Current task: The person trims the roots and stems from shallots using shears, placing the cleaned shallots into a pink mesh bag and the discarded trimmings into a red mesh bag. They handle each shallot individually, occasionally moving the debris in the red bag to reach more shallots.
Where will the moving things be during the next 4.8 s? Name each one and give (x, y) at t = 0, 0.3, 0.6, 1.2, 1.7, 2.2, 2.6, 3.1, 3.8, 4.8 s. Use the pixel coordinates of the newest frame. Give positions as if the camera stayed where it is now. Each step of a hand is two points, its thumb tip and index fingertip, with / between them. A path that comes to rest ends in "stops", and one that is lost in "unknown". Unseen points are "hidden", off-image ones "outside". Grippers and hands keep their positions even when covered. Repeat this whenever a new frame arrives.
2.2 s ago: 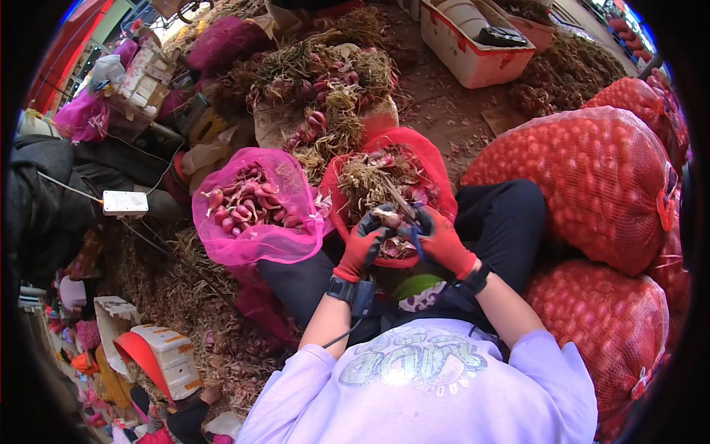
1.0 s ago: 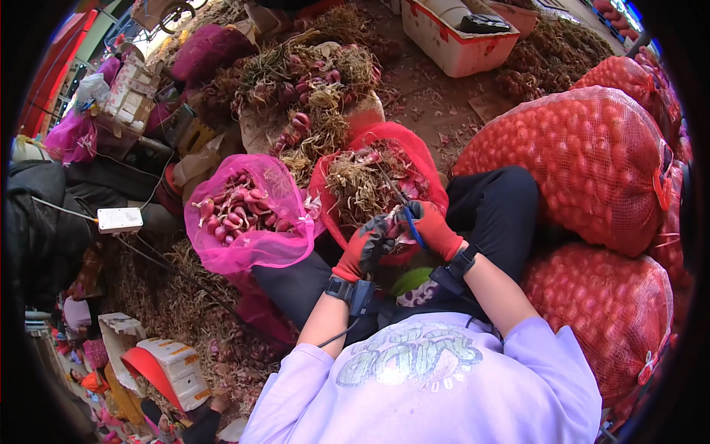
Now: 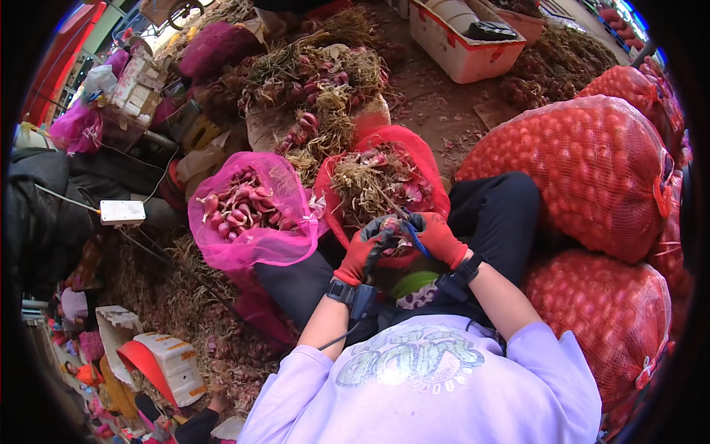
blue-handled shears: (404, 219) (390, 224) (403, 212) (400, 221) (437, 195) (408, 206) (413, 244) (410, 243) (422, 235) (413, 238)
small cluster of shallots: (389, 228) (383, 232) (383, 232) (388, 227) (391, 241) (393, 226) (361, 210) (362, 212) (368, 217) (368, 211)
left hand: (388, 231)/(394, 221) (386, 233)/(391, 224) (387, 233)/(395, 221) (389, 226)/(392, 221) (388, 235)/(401, 234) (392, 231)/(399, 238) (356, 213)/(360, 208) (365, 219)/(364, 211) (366, 221)/(372, 214) (364, 219)/(366, 208)
right hand: (401, 230)/(404, 224) (398, 238)/(407, 230) (404, 224)/(413, 219) (401, 235)/(405, 230) (429, 213)/(425, 209) (403, 227)/(405, 222) (414, 256)/(423, 260) (408, 253)/(425, 251) (424, 246)/(434, 242) (417, 255)/(431, 248)

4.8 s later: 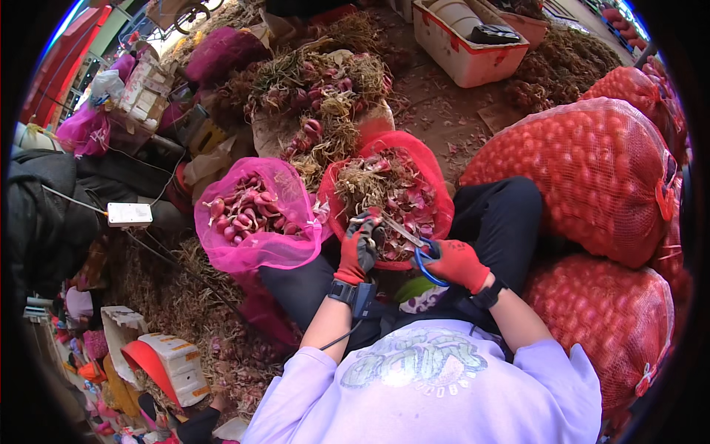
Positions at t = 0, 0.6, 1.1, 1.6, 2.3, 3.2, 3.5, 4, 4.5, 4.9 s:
blue-handled shears: (416, 243) (402, 236) (417, 237) (420, 247) (375, 226) (417, 216) (401, 224) (414, 222) (435, 200) (430, 222)
small cluster of shallots: (372, 215) (371, 219) (378, 223) (375, 234) (373, 243) (387, 234) (389, 233) (387, 232) (394, 239) (347, 218)
left hand: (367, 223)/(370, 213) (373, 229)/(373, 218) (371, 224)/(374, 215) (370, 233)/(377, 227) (380, 250)/(386, 240) (389, 238)/(389, 233) (390, 234)/(395, 229) (391, 230)/(399, 225) (393, 235)/(401, 234) (332, 212)/(349, 204)
right hand: (419, 260)/(433, 252) (401, 262)/(421, 242) (417, 250)/(429, 250) (424, 259)/(430, 250) (387, 241)/(388, 233) (407, 231)/(401, 228) (398, 235)/(395, 230) (403, 229)/(398, 230) (422, 215)/(415, 214) (423, 226)/(416, 224)

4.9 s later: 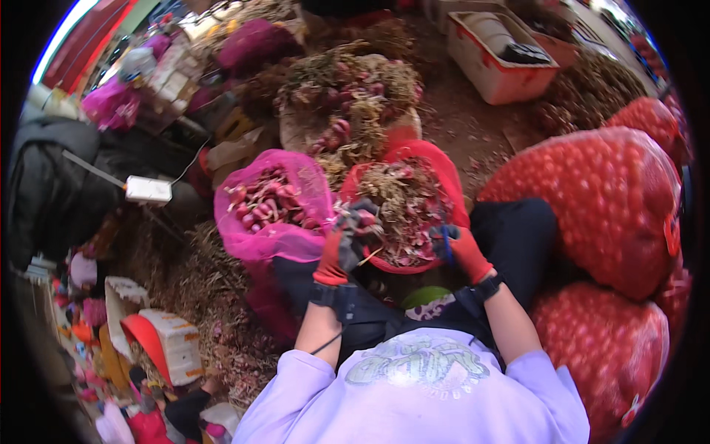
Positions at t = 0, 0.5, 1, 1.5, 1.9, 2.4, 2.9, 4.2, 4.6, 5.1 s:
blue-handled shears: (444, 233) (413, 228) (417, 222) (387, 213) (402, 201) (407, 202) (417, 189) (408, 191) (403, 199) (405, 212)
small cluster of shallots: (364, 220) (378, 233) (396, 235) (382, 222) (387, 210) (390, 223) (375, 219) (295, 221) (350, 214) (393, 220)
left hand: (351, 212)/(367, 206) (382, 247)/(378, 209) (401, 251)/(407, 231) (395, 241)/(393, 217) (395, 234)/(380, 204) (397, 230)/(396, 221) (377, 225)/(383, 220) (281, 219)/(290, 212) (341, 219)/(338, 197) (400, 239)/(384, 199)
right hand: (437, 236)/(431, 234) (403, 238)/(394, 235) (410, 235)/(406, 229) (396, 229)/(392, 222) (402, 215)/(399, 209) (404, 223)/(398, 222) (416, 222)/(408, 223) (406, 213)/(409, 202) (403, 218)/(408, 202) (402, 231)/(394, 224)

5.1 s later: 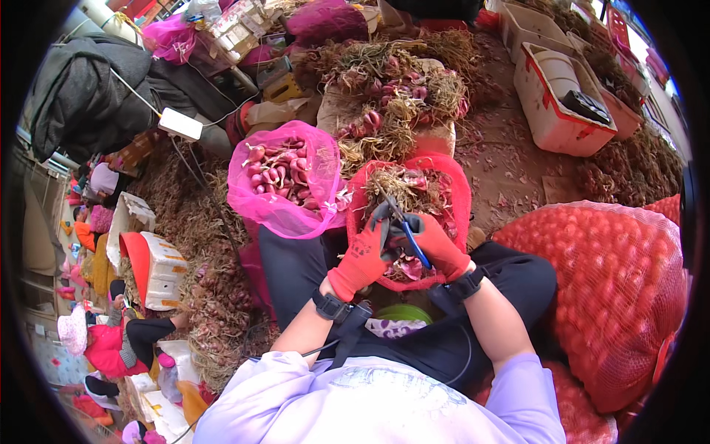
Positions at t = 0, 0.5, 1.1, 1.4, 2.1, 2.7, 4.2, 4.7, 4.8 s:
blue-handled shears: (403, 222) (416, 218) (398, 225) (417, 208) (472, 172) (457, 175) (434, 177) (414, 240) (406, 248)
small cluster of shallots: (389, 225) (373, 216) (354, 224) (303, 174) hidden hidden hidden hidden hidden
clump of dry shallot stems: (389, 189) (389, 189) (389, 189) (389, 189) (389, 189) (404, 198) (396, 218) (400, 201) (400, 201)
left hand: (391, 247)/(387, 201) (364, 211)/(384, 217) (351, 224)/(354, 229) (305, 188)/(317, 179) (269, 167)/(270, 166) (389, 176)/(390, 160) (380, 223)/(377, 211) (350, 218)/(354, 214) (350, 217)/(354, 213)
right hand: (392, 239)/(388, 230) (402, 223)/(398, 221) (402, 240)/(414, 222) (412, 221)/(432, 218) (461, 182)/(477, 186) (446, 187)/(462, 188) (426, 196)/(439, 189) (409, 245)/(408, 265) (400, 248)/(402, 273)

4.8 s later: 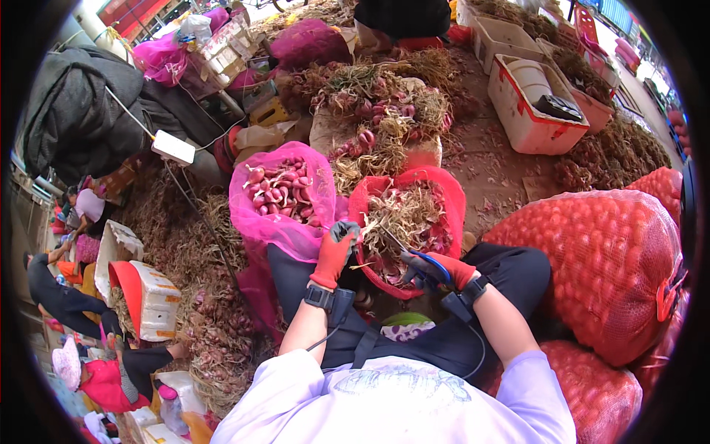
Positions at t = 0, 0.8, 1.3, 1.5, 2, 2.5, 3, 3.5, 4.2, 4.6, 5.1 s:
blue-handled shears: (410, 254) (413, 241) (419, 231) (446, 220) (425, 230) (415, 239) (423, 237) (429, 233) (420, 244) (416, 253) (413, 248)
red shallot: (347, 234) (363, 233) (388, 247) (396, 240) (404, 245) (400, 249) (397, 239) (394, 239) (372, 235) (378, 239) (372, 234)
left hand: (353, 231)/(357, 227) (365, 239)/(360, 226) (394, 252)/(393, 246) (396, 242)/(401, 236) (403, 257)/(402, 235) (401, 255)/(405, 245) (394, 245)/(399, 233) (388, 240)/(395, 234) (361, 226)/(376, 232) (369, 230)/(382, 239) (370, 230)/(379, 227)
right hand: (406, 254)/(408, 279) (419, 260)/(433, 250) (409, 241)/(406, 235) (428, 232)/(423, 235) (413, 248)/(413, 245) (410, 248)/(410, 245) (409, 247)/(411, 242) (417, 244)/(423, 238) (411, 263)/(427, 243) (415, 265)/(425, 253) (414, 265)/(429, 248)

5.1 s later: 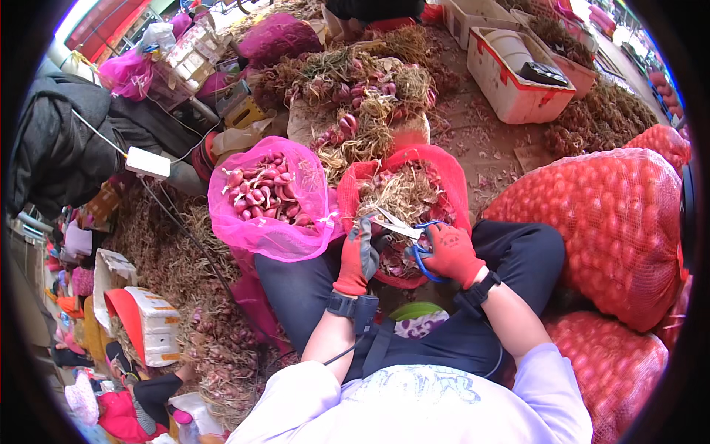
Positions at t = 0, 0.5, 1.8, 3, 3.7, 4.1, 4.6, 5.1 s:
blue-handled shears: (413, 234) (415, 234) (420, 230) (430, 221) (464, 197) (448, 203) (434, 208) (434, 209)
red shallot: (366, 224) (365, 217) (403, 234) (402, 232) (408, 245) (396, 241) (403, 235) (412, 227)
left hand: (363, 220)/(373, 216) (369, 223)/(366, 208) (397, 240)/(401, 229) (404, 242)/(405, 228) (408, 243)/(404, 233) (400, 247)/(393, 238) (416, 251)/(413, 232) (404, 226)/(414, 228)
right hand: (416, 252)/(430, 232) (417, 247)/(431, 233) (410, 241)/(417, 225) (419, 237)/(418, 232) (448, 210)/(445, 205) (437, 218)/(434, 214) (429, 221)/(435, 216) (426, 224)/(418, 224)

